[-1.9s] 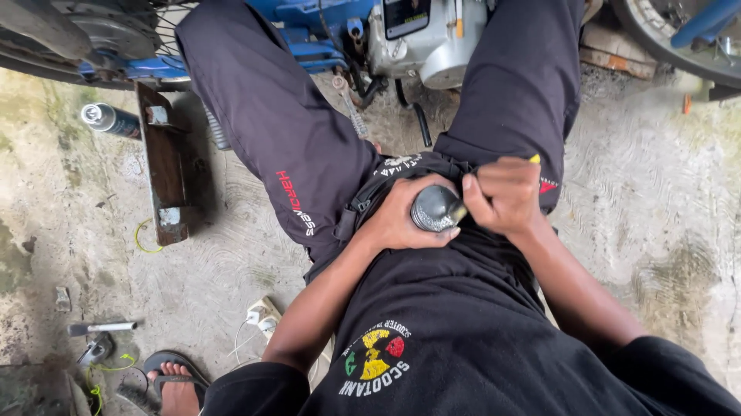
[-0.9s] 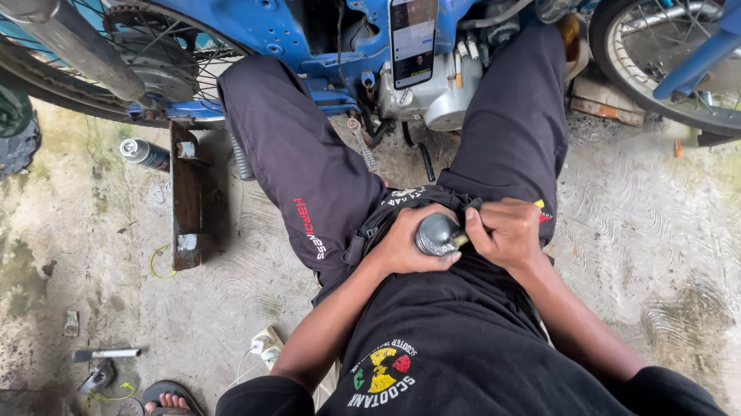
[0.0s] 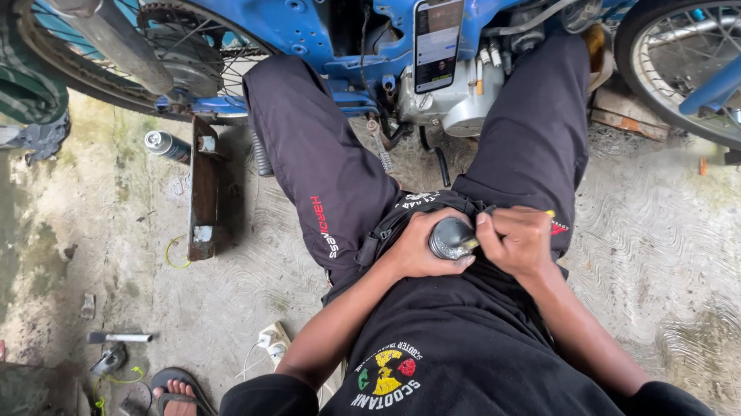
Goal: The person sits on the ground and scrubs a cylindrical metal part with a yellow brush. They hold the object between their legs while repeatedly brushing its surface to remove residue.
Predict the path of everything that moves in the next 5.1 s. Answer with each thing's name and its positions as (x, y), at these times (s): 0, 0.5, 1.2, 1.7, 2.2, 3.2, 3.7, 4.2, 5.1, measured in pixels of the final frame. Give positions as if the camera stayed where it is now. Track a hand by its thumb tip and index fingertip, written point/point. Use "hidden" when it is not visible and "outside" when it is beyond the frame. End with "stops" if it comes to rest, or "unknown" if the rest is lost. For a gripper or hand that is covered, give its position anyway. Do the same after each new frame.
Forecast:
yellow-handled brush: (471, 244) (472, 249) (476, 246) (475, 250) (470, 237) (472, 226) (478, 245) (474, 232) (476, 237)
right hand: (481, 210)/(505, 247) (483, 215)/(507, 254) (484, 210)/(507, 247) (485, 212)/(505, 251) (486, 203)/(502, 243) (489, 196)/(506, 238) (486, 211)/(512, 247) (488, 201)/(511, 240) (484, 206)/(510, 242)

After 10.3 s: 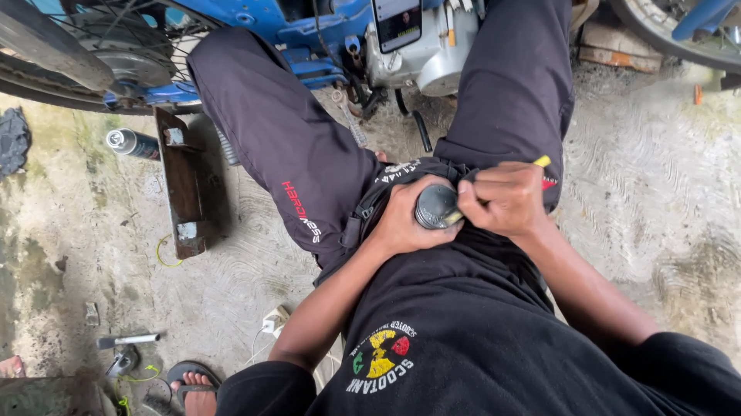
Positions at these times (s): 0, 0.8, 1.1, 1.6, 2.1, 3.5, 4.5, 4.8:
yellow-handled brush: (454, 216) (451, 218) (454, 217) (459, 212) (443, 228) (461, 209) (450, 231) (454, 232)
left hand: (459, 225)/(454, 191) (456, 221)/(452, 189) (458, 225)/(454, 190) (461, 220)/(457, 189) (457, 226)/(453, 191) (461, 226)/(456, 196) (435, 204)/(457, 200) (439, 201)/(451, 203)
right hand: (463, 176)/(496, 210) (453, 179)/(490, 212) (462, 178)/(494, 212) (466, 176)/(498, 207) (450, 186)/(481, 219) (466, 169)/(498, 198) (444, 189)/(482, 212) (448, 191)/(487, 213)

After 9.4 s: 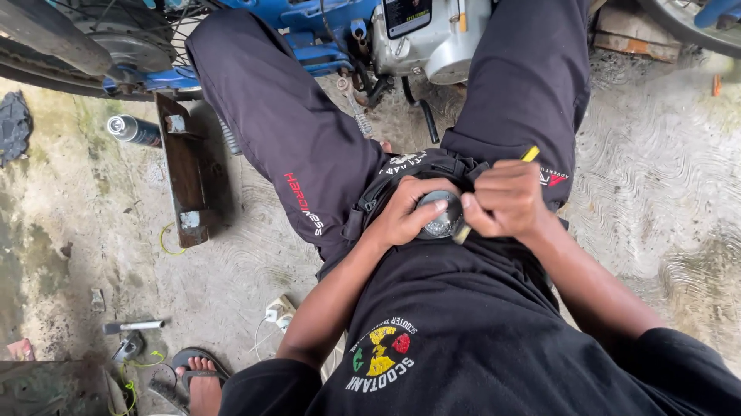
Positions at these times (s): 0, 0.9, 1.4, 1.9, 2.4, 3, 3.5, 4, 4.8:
cylindrical metal piston: (439, 215) (449, 210) (450, 207) (448, 208) (454, 204) (456, 200) stops
yellow-handled brush: (462, 233) (468, 213) (469, 206) (470, 197) (467, 213) (472, 206) (454, 205) (464, 202) (468, 202)
left hand: (448, 196)/(459, 205) (458, 190)/(464, 199) (456, 181)/(461, 198) (470, 248)/(468, 184) (471, 225)/(459, 178) (469, 219)/(454, 175) stops
right hand: (462, 194)/(501, 218) (469, 176)/(505, 203) (477, 163)/(508, 197) (480, 157)/(509, 194) (472, 176)/(509, 210) (488, 170)/(517, 211) (467, 172)/(497, 209) (481, 169)/(511, 209) (488, 165)/(515, 209)

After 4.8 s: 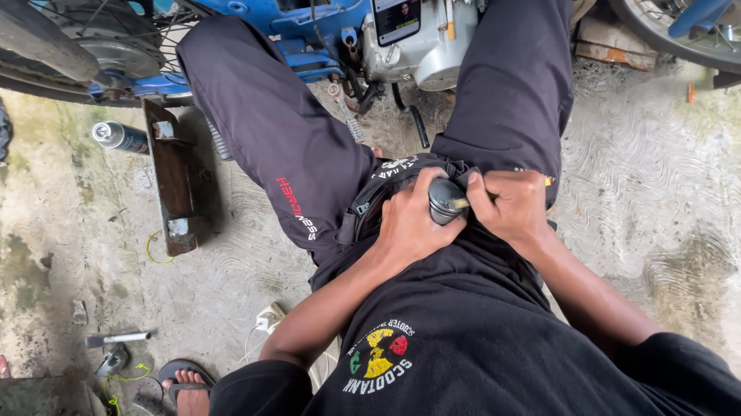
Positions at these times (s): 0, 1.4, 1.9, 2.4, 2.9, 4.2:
right hand: (478, 167)/(504, 209) (459, 169)/(489, 208) (482, 170)/(508, 211) (468, 172)/(496, 213) (465, 169)/(492, 210) (480, 171)/(504, 214)

